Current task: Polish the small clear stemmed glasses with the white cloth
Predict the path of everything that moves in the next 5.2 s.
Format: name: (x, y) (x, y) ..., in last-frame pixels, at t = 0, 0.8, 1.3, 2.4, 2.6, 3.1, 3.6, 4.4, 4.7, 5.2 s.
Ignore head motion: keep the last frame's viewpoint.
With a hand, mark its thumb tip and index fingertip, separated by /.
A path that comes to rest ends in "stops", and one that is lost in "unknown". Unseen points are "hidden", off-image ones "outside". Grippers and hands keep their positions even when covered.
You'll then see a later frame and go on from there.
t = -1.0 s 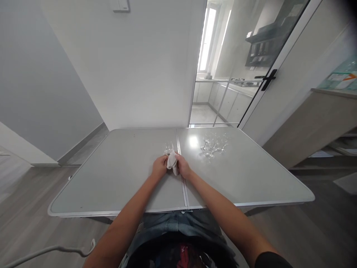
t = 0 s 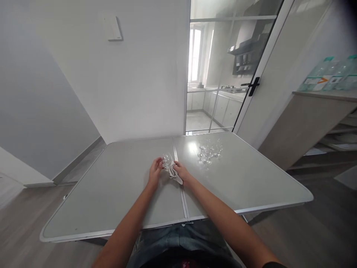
white cloth: (170, 171) (168, 172) (169, 171) (175, 176) (169, 170) (173, 175) (176, 175) (169, 170) (173, 174) (224, 167)
small clear stemmed glass: (166, 162) (161, 163) (161, 165) (162, 163) (161, 163) (163, 163) (163, 163) (160, 162) (167, 163) (227, 157)
left hand: (162, 163)/(163, 159) (163, 165)/(162, 159) (164, 165)/(162, 160) (162, 167)/(163, 159) (163, 165)/(161, 158) (162, 166)/(163, 158) (162, 168)/(164, 159) (161, 166)/(157, 155) (167, 170)/(164, 156) (169, 167)/(165, 176)

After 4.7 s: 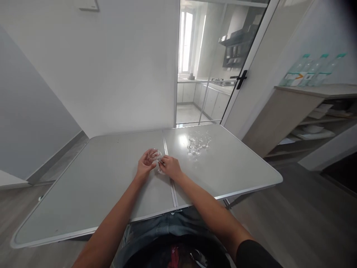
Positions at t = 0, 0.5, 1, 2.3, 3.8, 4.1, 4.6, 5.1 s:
white cloth: (162, 167) (211, 158) (207, 158) (165, 162) (157, 173) (158, 177) (158, 177) (174, 188)
small clear stemmed glass: (156, 156) (214, 148) (205, 148) (201, 149) stops
left hand: (156, 164)/(153, 150) (159, 160)/(154, 169) (160, 162)/(154, 170) (161, 164)/(163, 161) (146, 161)/(149, 166) (154, 168)/(152, 173) (154, 167)/(152, 173) (165, 165)/(165, 168)
right hand: (160, 162)/(162, 165) (211, 151)/(210, 153) (205, 151)/(206, 152) (165, 152)/(163, 157) (161, 164)/(162, 168) (158, 172)/(161, 174) (157, 172)/(160, 173) (174, 169)/(172, 170)

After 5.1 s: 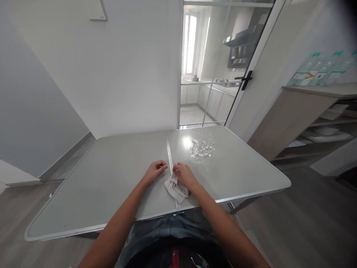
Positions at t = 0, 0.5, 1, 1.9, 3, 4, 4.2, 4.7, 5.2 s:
white cloth: (176, 189) (208, 166) (198, 168) (146, 180) (212, 163) (143, 198) (148, 201) (204, 164) (175, 181)
small clear stemmed glass: (205, 153) (211, 148) (203, 148) (133, 160) (130, 155) stops
small clear stemmed glass: (195, 150) (196, 146) (165, 151) (118, 162) stops
small clear stemmed glass: (196, 143) (196, 143) (196, 143) (196, 143) (181, 145) (114, 173) stops
small clear stemmed glass: (210, 147) (210, 147) (210, 147) (210, 147) (223, 148) (130, 169) (132, 174) (129, 171) (129, 171)
small clear stemmed glass: hidden hidden hidden (203, 145) (203, 145) (203, 145) (203, 145) (204, 144) (164, 160)
left hand: (168, 166)/(168, 169) (203, 156)/(197, 148) (167, 153)/(166, 152) (122, 163)/(117, 161) (184, 145)/(180, 143) (120, 174)/(114, 172) (120, 177)/(111, 176) (141, 186)/(138, 195) (146, 191)/(143, 200)
right hand: (176, 170)/(174, 171) (209, 154)/(212, 152) (197, 148)/(198, 148) (138, 164)/(139, 160) (219, 147)/(217, 150) (129, 174)/(129, 178) (135, 178)/(139, 171) (200, 147)/(206, 147) (165, 158)/(165, 161)

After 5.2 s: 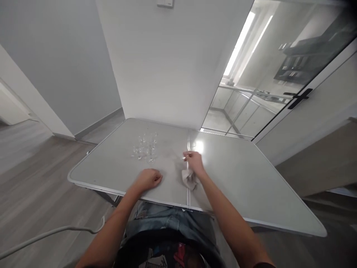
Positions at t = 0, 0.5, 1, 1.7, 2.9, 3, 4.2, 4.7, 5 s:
white cloth: (189, 179) (175, 181) (198, 179) (198, 153) (195, 151) (191, 152) (199, 150) (194, 147) (193, 152)
small clear stemmed glass: (183, 156) (166, 156) (166, 152) (180, 148) (179, 149) (178, 148) (186, 153) (185, 150) (187, 155)
left hand: (161, 178)/(156, 184) (153, 168)/(151, 173) (170, 160)/(163, 152) (185, 152)/(183, 148) (185, 151)/(182, 151) (185, 150)/(181, 150) (187, 156)/(186, 144) (187, 155)/(185, 145) (188, 157)/(187, 149)
right hand: (185, 154)/(184, 156) (164, 160)/(167, 156) (198, 170)/(202, 172) (202, 142)/(203, 147) (203, 147)/(203, 149) (206, 146)/(208, 145) (204, 144)/(202, 147) (196, 144)/(194, 149) (192, 156)/(193, 152)

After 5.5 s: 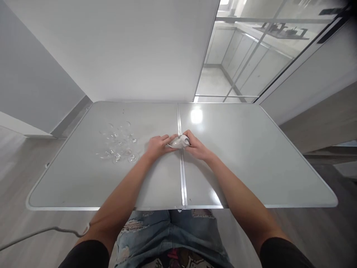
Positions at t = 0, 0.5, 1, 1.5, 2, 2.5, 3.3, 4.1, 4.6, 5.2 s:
white cloth: (180, 141) (180, 142) (179, 143) (182, 141) (181, 142) (182, 141) (182, 138) (186, 142) (185, 136) (182, 134)
left hand: (177, 148)/(176, 136) (176, 147)/(174, 137) (174, 145)/(172, 137) (175, 147)/(172, 138) (177, 151)/(174, 137) (177, 150)/(175, 137) (178, 147)/(175, 134) (177, 148)/(176, 135) (181, 151)/(181, 143) (172, 142)/(171, 136)
right hand: (186, 148)/(185, 141) (184, 151)/(186, 146) (184, 150)/(186, 145) (188, 147)/(187, 142) (187, 148)/(186, 142) (189, 148)/(187, 142) (186, 147)/(184, 141) (186, 139)/(187, 137) (192, 132)/(185, 130) (174, 148)/(167, 140)

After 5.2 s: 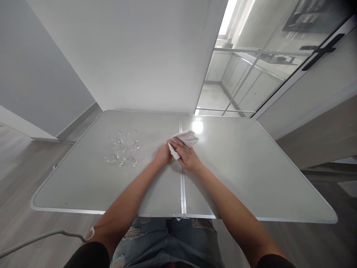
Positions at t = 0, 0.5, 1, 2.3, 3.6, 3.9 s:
white cloth: (184, 142) (192, 146) (184, 143) (180, 146) (182, 141) (182, 143)
small clear stemmed glass: (176, 150) (185, 150) (176, 143) stops
left hand: (174, 150)/(173, 144) (180, 155)/(180, 146) (175, 146)/(176, 143) (173, 147)/(173, 144) (177, 148)/(181, 143) (176, 146)/(175, 148)
right hand: (176, 155)/(170, 147) (193, 139)/(189, 141) (180, 150)/(175, 146) (176, 151)/(172, 144) (185, 142)/(180, 143) (182, 144)/(180, 150)

